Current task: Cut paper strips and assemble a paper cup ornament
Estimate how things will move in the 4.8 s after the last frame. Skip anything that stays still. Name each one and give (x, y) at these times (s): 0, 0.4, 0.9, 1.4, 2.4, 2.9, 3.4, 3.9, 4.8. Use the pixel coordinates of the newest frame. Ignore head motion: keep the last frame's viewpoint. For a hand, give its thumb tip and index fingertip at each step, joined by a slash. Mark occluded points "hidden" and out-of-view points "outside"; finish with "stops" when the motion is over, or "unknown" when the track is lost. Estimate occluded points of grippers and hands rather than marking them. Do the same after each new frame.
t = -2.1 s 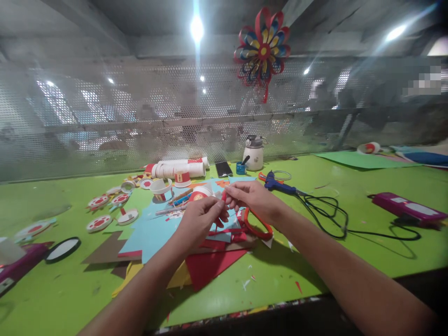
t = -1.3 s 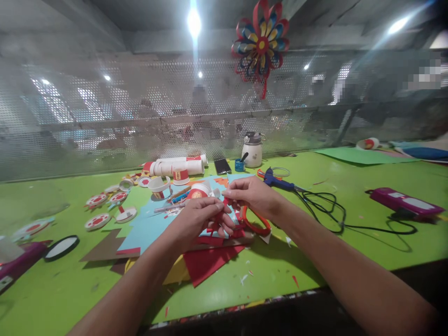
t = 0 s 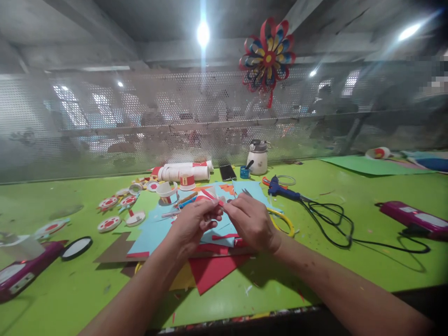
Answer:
red paper strip: (218, 201) (215, 197) (219, 196) (218, 198) (204, 178) (200, 177) (199, 183) stops
scissors with red and yellow handles: (262, 214) (262, 214) (262, 214) (262, 214) (246, 208) (238, 205) (231, 219) stops
left hand: (222, 202)/(219, 207) (218, 197)/(217, 205) (224, 200)/(224, 208) (222, 199)/(219, 204) (209, 177)/(207, 183) (203, 178)/(202, 184) (204, 183)/(203, 190) (203, 185)/(201, 192) (205, 186)/(204, 194)
right hand: (228, 211)/(222, 212) (227, 203)/(226, 203) (225, 202)/(228, 210) (227, 197)/(230, 204) unknown

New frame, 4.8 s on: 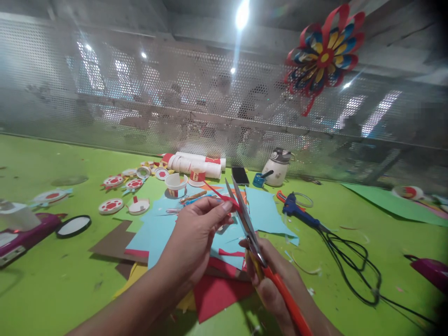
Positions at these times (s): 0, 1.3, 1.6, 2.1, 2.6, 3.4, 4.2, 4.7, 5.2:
red paper strip: (227, 200) (226, 199) (226, 199) (227, 200) (226, 199) (228, 203) (229, 204) (229, 206) (230, 211)
right hand: (254, 281)/(236, 248) (259, 276)/(239, 254) (259, 275)/(240, 251) (259, 273)/(240, 251) (258, 274)/(241, 255) stops

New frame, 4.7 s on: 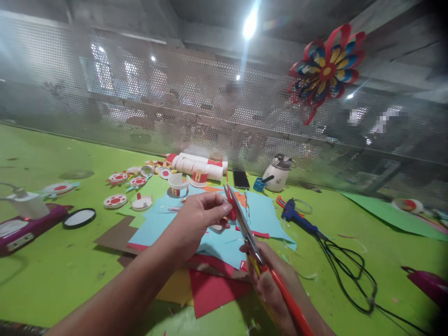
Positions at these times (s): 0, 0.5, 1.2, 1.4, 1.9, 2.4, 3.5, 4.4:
red paper strip: (231, 205) (231, 209) (230, 211) (230, 212) (231, 213) (231, 214) (233, 216) (232, 206)
scissors with red and yellow handles: (255, 252) (255, 252) (254, 253) (254, 254) (254, 253) (253, 253) (253, 252) (271, 235)
left hand: (236, 206)/(230, 215) (234, 204)/(232, 213) (232, 205)/(229, 215) (232, 206)/(230, 216) (234, 208)/(232, 220) (234, 208)/(233, 218) (234, 211)/(238, 219) (234, 202)/(233, 212)
right hand: (259, 270)/(239, 254) (256, 270)/(240, 255) (253, 270)/(240, 258) (253, 270)/(240, 259) (254, 270)/(239, 254) (254, 268)/(239, 254) (254, 266)/(238, 250) (259, 232)/(261, 227)

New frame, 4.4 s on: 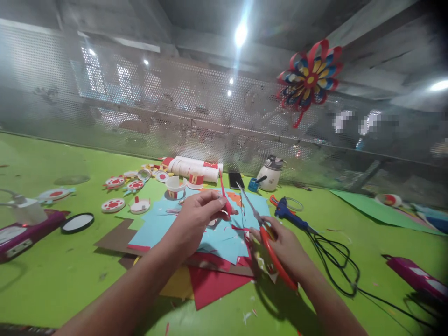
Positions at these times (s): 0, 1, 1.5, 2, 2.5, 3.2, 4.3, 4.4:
red paper strip: (227, 203) (231, 208) (233, 210) (233, 207) (242, 212) (244, 233) (237, 240) (237, 242)
scissors with red and yellow handles: (263, 229) (279, 268) stops
left hand: (229, 200)/(229, 209) (235, 207)/(232, 214) (239, 210)/(236, 218) (240, 210)/(236, 219) (225, 206)/(228, 201) (242, 236)/(244, 239) (246, 232)/(239, 232) (245, 234)/(239, 232)
right hand: (254, 228)/(256, 224) (235, 219)/(241, 218) (236, 218)/(238, 217) (236, 218)/(237, 221) (246, 220)/(248, 224) (247, 235)/(250, 236) (239, 218)/(243, 228) (239, 221)/(244, 229)

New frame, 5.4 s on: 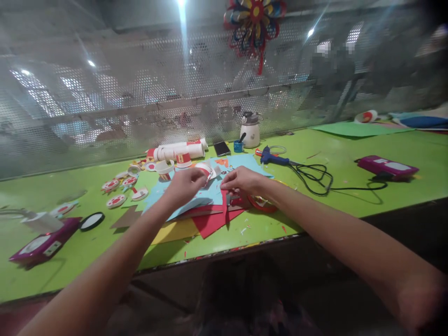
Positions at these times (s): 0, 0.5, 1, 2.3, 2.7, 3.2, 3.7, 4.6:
left hand: (209, 180)/(208, 184) (215, 208)/(219, 205) (216, 213)/(226, 209) (218, 211)/(227, 211) (215, 209)/(223, 208) (219, 211)/(226, 206) (219, 214)/(226, 205) (216, 210)/(226, 207)
right hand: (217, 191)/(221, 191) (221, 198)/(215, 193) (221, 199)/(214, 193) (224, 196)/(221, 201) (229, 180)/(227, 185) (238, 136)/(240, 135) unknown

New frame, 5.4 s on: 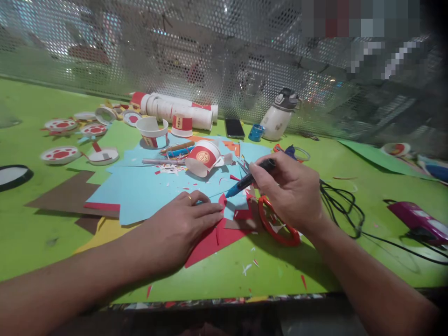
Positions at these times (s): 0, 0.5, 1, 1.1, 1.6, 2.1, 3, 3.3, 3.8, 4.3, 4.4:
right hand: (252, 168)/(253, 175) (246, 172)/(248, 177) (247, 170)/(248, 176) (247, 170)/(248, 177) (246, 171)/(248, 178) (245, 171)/(247, 178) (253, 166)/(253, 174) (248, 170)/(250, 176) (245, 172)/(247, 179) stops

